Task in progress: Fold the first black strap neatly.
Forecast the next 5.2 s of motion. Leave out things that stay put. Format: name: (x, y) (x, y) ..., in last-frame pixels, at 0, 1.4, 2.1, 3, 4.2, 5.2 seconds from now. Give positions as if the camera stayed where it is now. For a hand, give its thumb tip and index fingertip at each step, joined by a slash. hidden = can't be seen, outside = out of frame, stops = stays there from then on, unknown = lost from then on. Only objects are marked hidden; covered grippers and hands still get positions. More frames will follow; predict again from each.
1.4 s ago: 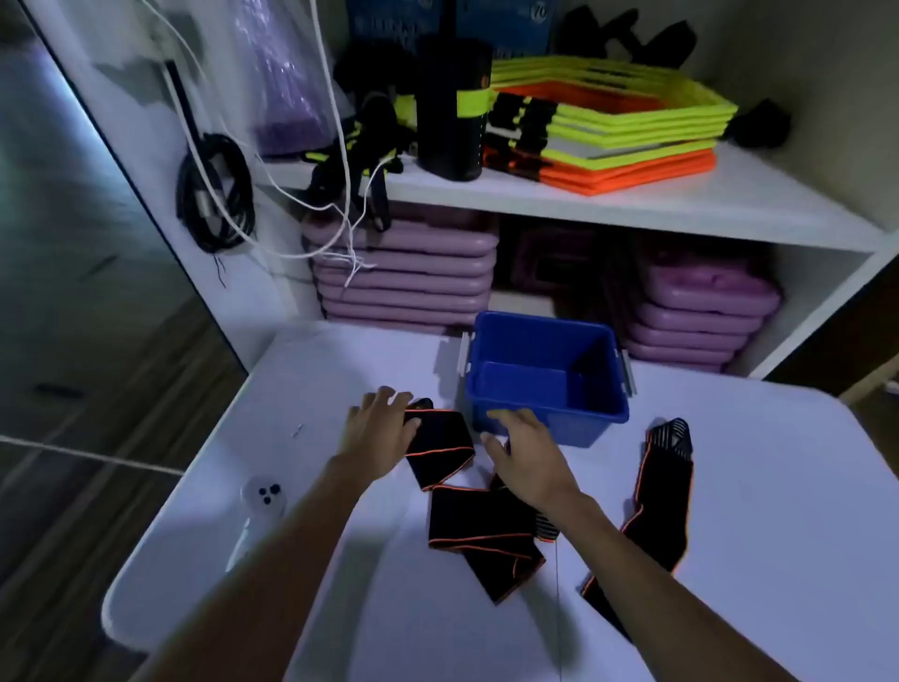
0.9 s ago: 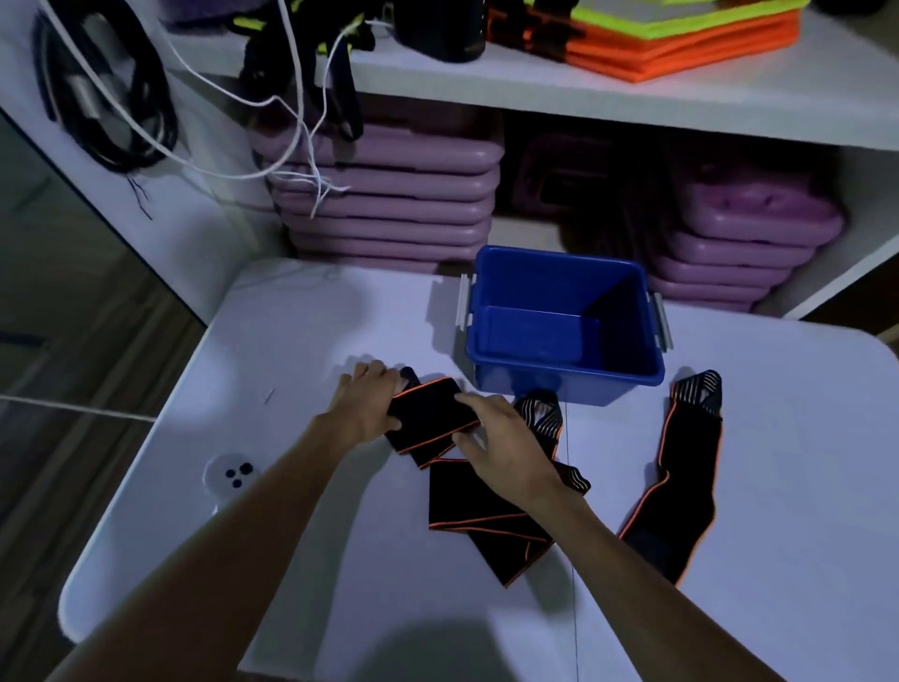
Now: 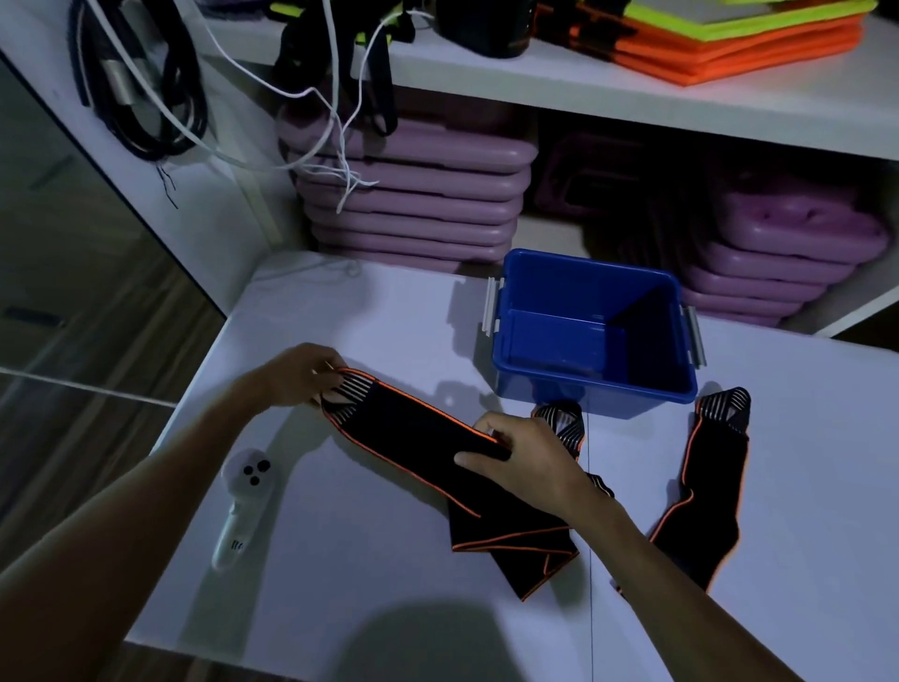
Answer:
black strap with orange edges: (414, 439) (394, 441) (422, 433) hidden (377, 419) (375, 443)
black strap with orange edges: (508, 523) (503, 522) (576, 538) (391, 416) (375, 411) (373, 438)
left hand: (334, 378)/(338, 382) (413, 416)/(411, 397) (630, 504)/(620, 486) (334, 275)/(332, 274) (311, 312)/(311, 298) (363, 422)/(372, 415)
right hand: (456, 456)/(474, 453) (502, 512)/(495, 490) (624, 557)/(631, 503) (430, 453)/(441, 469) (400, 528)/(418, 476) (420, 580)/(420, 513)

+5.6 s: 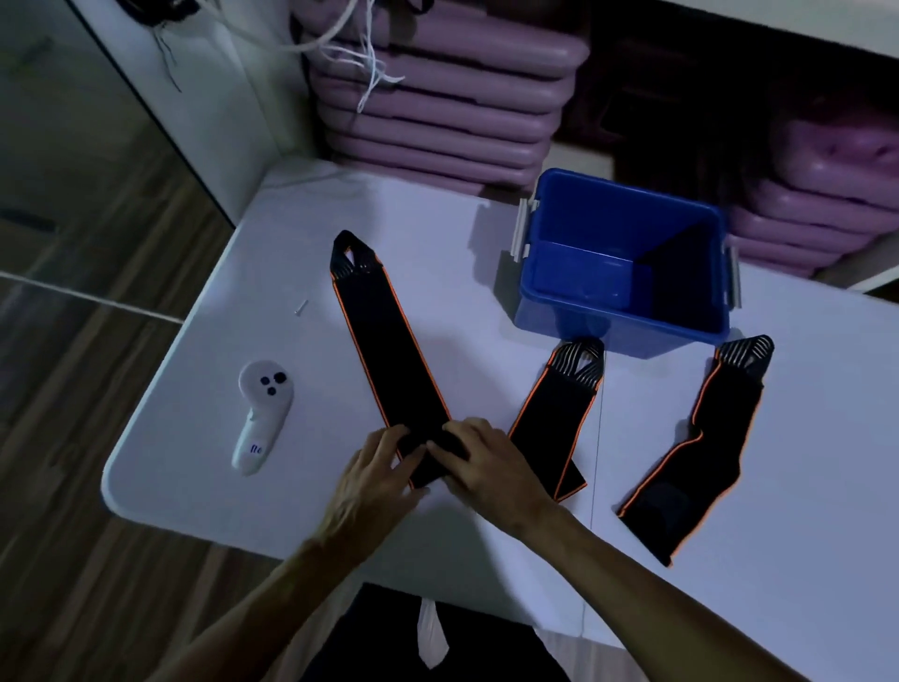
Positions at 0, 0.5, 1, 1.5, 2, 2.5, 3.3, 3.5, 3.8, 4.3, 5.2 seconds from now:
black strap with orange edges: (391, 352) (396, 363) (397, 363) (391, 359) (390, 349) (387, 341) (393, 331) (393, 329) (393, 324) (392, 321) (387, 311)
black strap with orange edges: (391, 352) (399, 364) (399, 365) (391, 359) (389, 348) (386, 339) (393, 328) (392, 324) (392, 320) (391, 316) (386, 306)
left hand: (424, 489)/(420, 448) (417, 490)/(422, 454) (418, 452)/(421, 450) (427, 477)/(408, 442) (416, 454)/(411, 429) (394, 399)/(383, 387) (391, 375)/(381, 363) (387, 365)/(374, 360) (390, 385)/(380, 371) (393, 406)/(388, 363) (384, 382)/(385, 345)
right hand: (447, 465)/(433, 438) (451, 464)/(438, 444) (431, 442)/(432, 439) (432, 452)/(429, 415) (440, 431)/(428, 410) (420, 382)/(421, 383) (417, 370)/(413, 359) (424, 378)/(415, 346) (421, 363)/(419, 358) (429, 385)/(417, 346) (423, 367)/(415, 331)

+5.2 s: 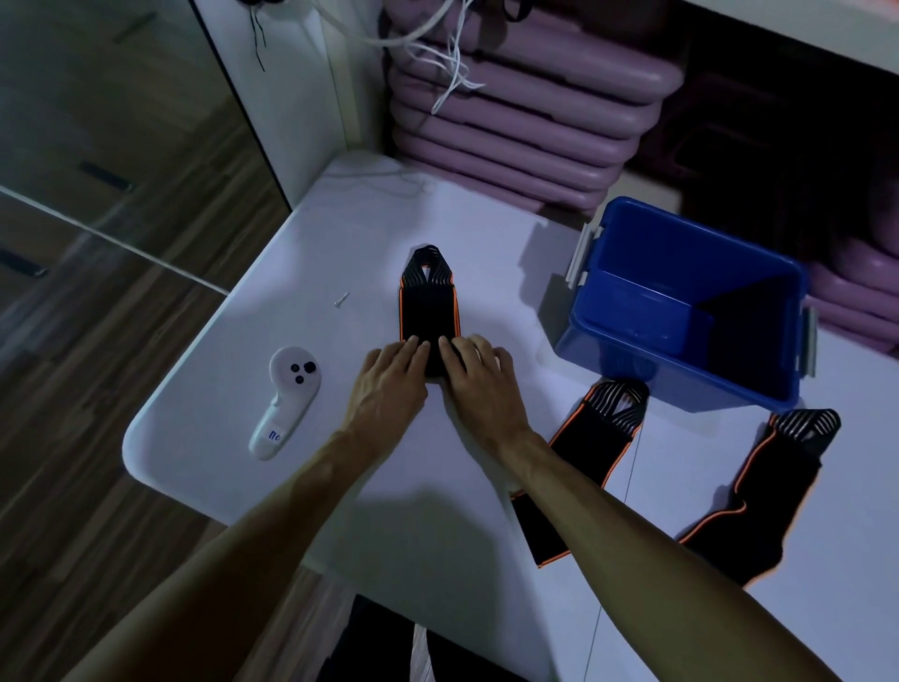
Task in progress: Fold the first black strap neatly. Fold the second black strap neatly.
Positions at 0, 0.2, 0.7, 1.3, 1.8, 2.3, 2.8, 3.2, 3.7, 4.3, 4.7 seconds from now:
black strap with orange edges: (428, 318) (426, 333) (434, 318) (434, 327) (507, 315) (508, 318) stops
black strap with orange edges: (428, 312) (426, 328) (434, 312) (434, 323) (508, 310) (508, 315) stops
black strap with orange edges: (590, 453) (590, 453) (590, 453) (590, 453) (590, 453) (590, 453) (584, 495) (574, 442) (503, 467) (640, 527) (640, 527)
black strap with orange edges: (763, 499) (763, 499) (763, 499) (763, 499) (763, 499) (763, 499) (763, 499) (763, 499) (763, 499) (763, 499) (741, 529)
left hand: (411, 388)/(418, 351) (426, 398)/(419, 359) (416, 363)/(411, 317) (430, 377)/(422, 329) (488, 351)/(501, 320) (506, 383)/(523, 347) (643, 424)/(606, 397) (531, 335)/(540, 335) (401, 362)/(377, 347) (776, 494)/(787, 489) (825, 479)/(798, 416)
right hand: (454, 380)/(451, 341) (445, 384)/(447, 355) (436, 375)/(442, 325) (442, 385)/(455, 335) (515, 384)/(529, 329) (576, 412)/(581, 388) (617, 471)/(637, 462) (562, 498)/(565, 498) (565, 490)/(567, 471) (782, 566)/(789, 560) (738, 555)/(774, 582)

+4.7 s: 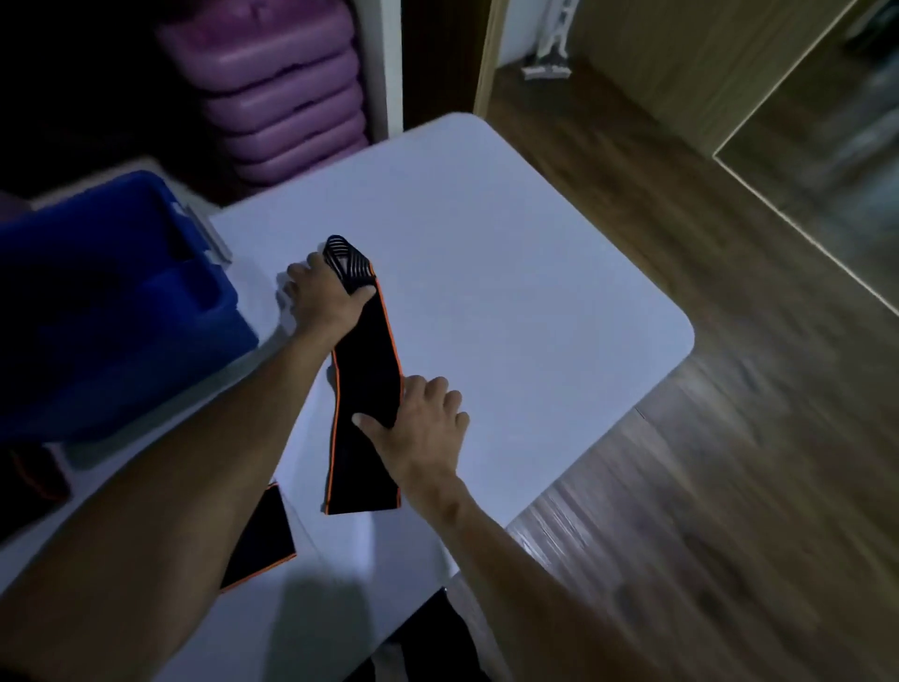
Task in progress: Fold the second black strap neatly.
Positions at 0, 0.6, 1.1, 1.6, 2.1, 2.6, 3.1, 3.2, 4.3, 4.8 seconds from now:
black strap with orange edges: (258, 537) (258, 537) (258, 537) (258, 537) (258, 537) (54, 631) (57, 610) (46, 608) (37, 649) (26, 651)
black strap with orange edges: (364, 382) (195, 430) (10, 644) (23, 635) (40, 636) (53, 623) (60, 604) (51, 600) (6, 666) outside
left hand: (369, 289)/(316, 267) (96, 379)/outside outside outside outside outside outside outside outside unknown
right hand: (359, 412)/(407, 391) (300, 433)/(288, 432) (44, 595)/(50, 582) (83, 573)/(65, 579) (97, 563)/(74, 580) (139, 657)/(103, 573) (173, 613)/(154, 566) (184, 611)/(155, 569) outside unknown

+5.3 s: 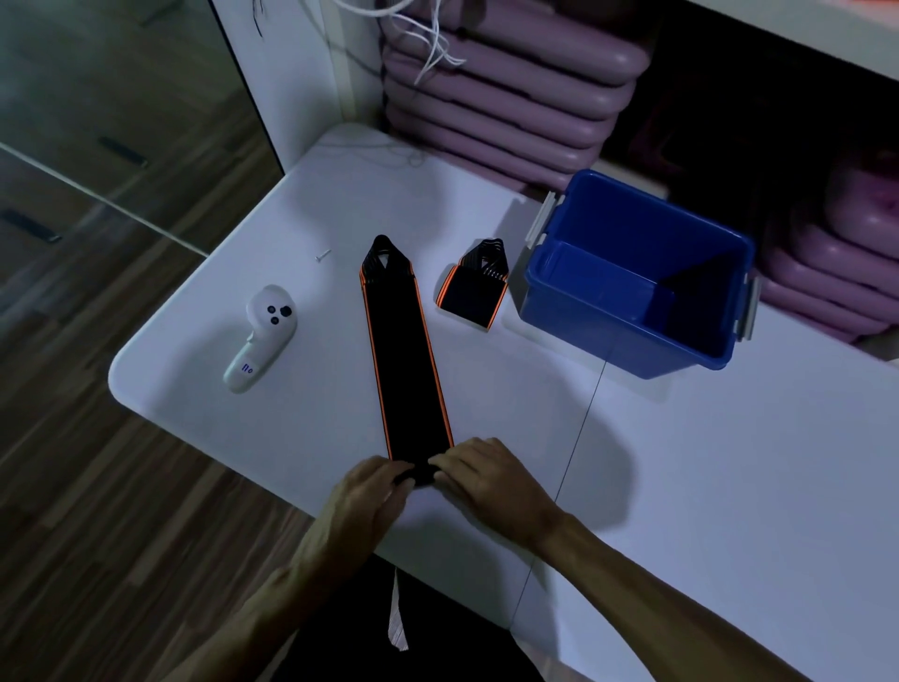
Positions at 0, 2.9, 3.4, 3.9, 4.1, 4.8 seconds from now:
black strap with orange edges: (405, 366) (422, 388) (418, 376) (412, 356) (411, 356) (416, 350)
black strap with orange edges: (405, 363) (422, 383) (418, 372) (412, 353) (410, 352) (415, 346)
right hand: (436, 473)/(435, 457) (460, 516)/(450, 485) (461, 488)/(453, 467) (439, 406)/(433, 396) (441, 399)/(440, 402) (443, 440)/(444, 405)

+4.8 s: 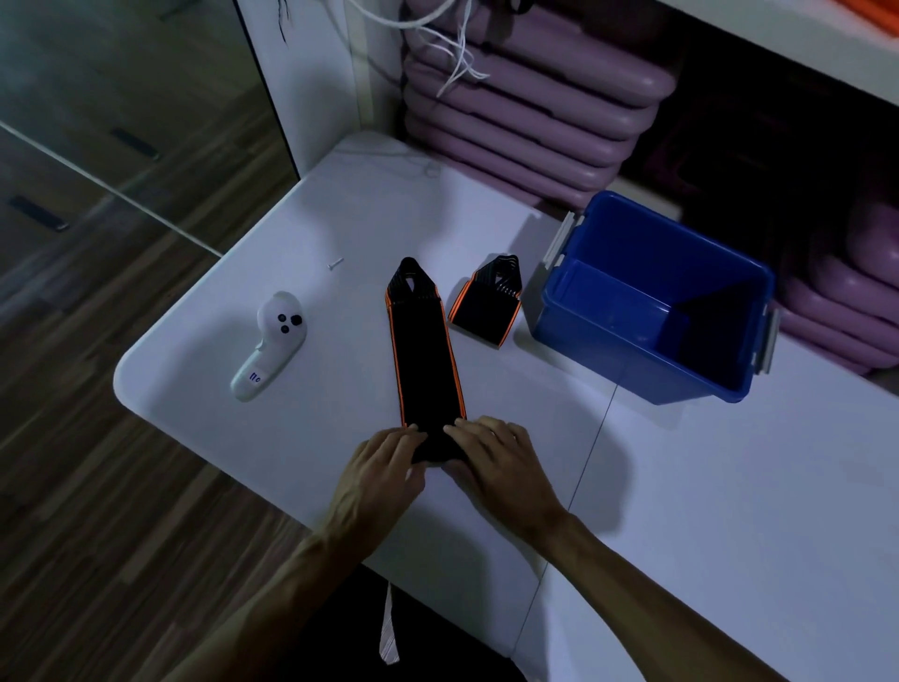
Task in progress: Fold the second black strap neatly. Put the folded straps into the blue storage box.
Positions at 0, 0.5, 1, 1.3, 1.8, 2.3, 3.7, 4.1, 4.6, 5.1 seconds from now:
black strap with orange edges: (487, 305) (487, 305) (487, 305) (487, 305) (487, 305) (487, 305) (487, 305) (487, 305) (498, 289) (502, 293)
black strap with orange edges: (487, 302) (487, 302) (487, 302) (487, 302) (487, 302) (487, 302) (487, 302) (487, 302) (501, 284) (505, 288)
black strap with orange edges: (426, 366) (421, 382) (425, 377) (427, 366) (430, 370) (435, 374) (636, 230) (594, 293) (595, 256) (595, 256)
black strap with orange edges: (426, 363) (421, 379) (425, 374) (427, 361) (430, 366) (435, 369) (640, 222) (596, 290) (596, 253) (596, 253)
left hand: (422, 463)/(420, 438) (404, 438)/(405, 425) (411, 464)/(411, 433) (415, 396)/(412, 378) (416, 409)/(418, 389) (415, 406)/(414, 380) (586, 250)/(597, 234) (559, 235)/(559, 210) (490, 284)/(472, 270) (495, 295)/(466, 296)
right hand: (450, 460)/(453, 424) (446, 424)/(451, 413) (451, 456)/(452, 420) (451, 399)/(452, 376) (454, 421)/(452, 382) (447, 410)/(453, 383) (634, 266)/(663, 237) (613, 306)/(609, 295) (611, 245)/(623, 227) (517, 315)/(507, 320)

